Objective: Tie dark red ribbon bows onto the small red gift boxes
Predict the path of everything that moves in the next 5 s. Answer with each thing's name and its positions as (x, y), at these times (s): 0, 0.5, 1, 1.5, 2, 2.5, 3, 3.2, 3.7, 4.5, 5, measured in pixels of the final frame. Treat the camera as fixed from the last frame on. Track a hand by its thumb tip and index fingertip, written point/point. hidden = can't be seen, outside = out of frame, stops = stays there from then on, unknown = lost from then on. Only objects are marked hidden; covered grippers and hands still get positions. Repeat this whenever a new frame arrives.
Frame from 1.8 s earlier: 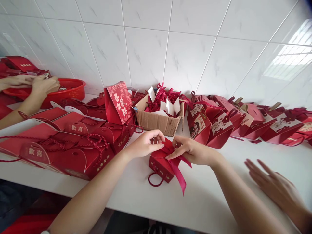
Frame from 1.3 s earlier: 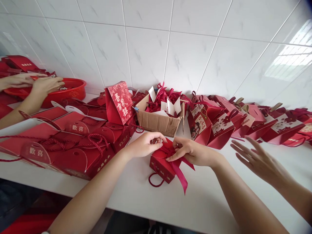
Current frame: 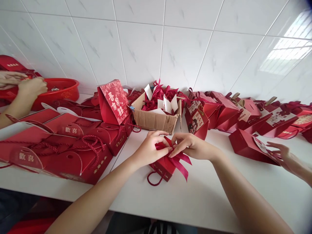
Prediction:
dark red satin ribbon: (172, 156) (171, 153) (171, 153) (168, 151) (168, 150) (168, 150) (169, 150) (169, 150) (170, 150) (169, 152) (169, 154)
left hand: (172, 149)/(170, 151) (171, 150)/(168, 151) (171, 151)/(168, 153) (163, 148)/(157, 145) (162, 153)/(158, 147) (166, 147)/(154, 149) (170, 146)/(155, 146) (170, 147)/(155, 148) (172, 149)/(155, 149) (172, 150)/(159, 151) (171, 155)/(156, 151)
right hand: (176, 149)/(169, 159) (178, 143)/(172, 151) (180, 140)/(176, 145) (180, 143)/(168, 140) (181, 148)/(176, 145) (182, 146)/(174, 141) (179, 141)/(173, 140) (176, 141)/(171, 138) (179, 137)/(174, 136) (179, 142)/(174, 139) (182, 140)/(176, 136)

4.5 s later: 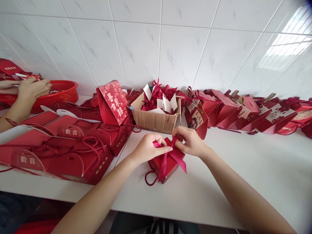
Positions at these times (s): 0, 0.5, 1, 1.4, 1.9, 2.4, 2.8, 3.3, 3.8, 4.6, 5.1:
dark red satin ribbon: (170, 151) (169, 153) (167, 152) (165, 153) (164, 152) (163, 153) (167, 152) (167, 152) (167, 152) (172, 151) (173, 152)
left hand: (173, 149)/(160, 151) (172, 154)/(157, 151) (169, 143)/(155, 148) (165, 134)/(162, 145) (168, 137)/(164, 145) (166, 135)/(168, 134) (161, 130)/(162, 140) (159, 127)/(153, 146) (162, 134)/(163, 138) (171, 152)/(164, 152) (171, 153)/(165, 152)
right hand: (179, 141)/(174, 139) (182, 139)/(176, 135) (183, 150)/(173, 135) (165, 151)/(166, 152) (165, 151)/(168, 153) (165, 152)/(168, 155) (175, 138)/(173, 139) (173, 136)/(175, 130) (187, 152)/(195, 157) (188, 164)/(193, 171) (192, 166)/(198, 172)

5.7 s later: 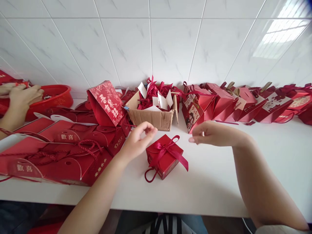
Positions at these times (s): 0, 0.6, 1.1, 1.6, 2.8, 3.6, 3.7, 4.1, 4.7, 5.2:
left hand: (158, 133)/(153, 138) (158, 162)/(151, 177) (154, 180)/(149, 196) (147, 157)/(146, 154) (167, 144)/(157, 147) (169, 146)/(158, 151) (169, 146)/(155, 150) (169, 148)/(154, 150) (168, 143)/(156, 152) (170, 150)/(154, 151)
right hand: (188, 142)/(198, 145) (168, 149)/(166, 150) (167, 149)/(167, 151) (174, 142)/(168, 139) (173, 142)/(164, 141) (175, 142)/(170, 141) stops

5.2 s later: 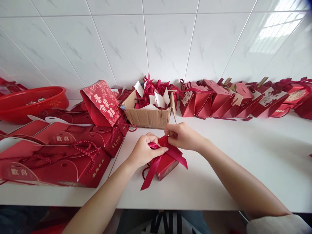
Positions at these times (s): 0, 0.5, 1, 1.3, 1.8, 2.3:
left hand: (167, 148)/(151, 149) (157, 132)/(157, 146) (164, 145)/(157, 150) (166, 148)/(147, 151) (165, 150)/(147, 151) (152, 134)/(154, 150)
right hand: (172, 139)/(168, 138) (173, 139)/(166, 137) (169, 148)/(163, 141) (162, 137)/(167, 140) (160, 137)/(170, 138) (164, 134)/(167, 137)

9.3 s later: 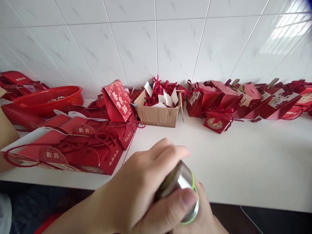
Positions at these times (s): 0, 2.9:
steel thermos lid with green rim: (177, 189) (127, 155)
left hand: (195, 198)/(194, 162) (110, 135)/(133, 132)

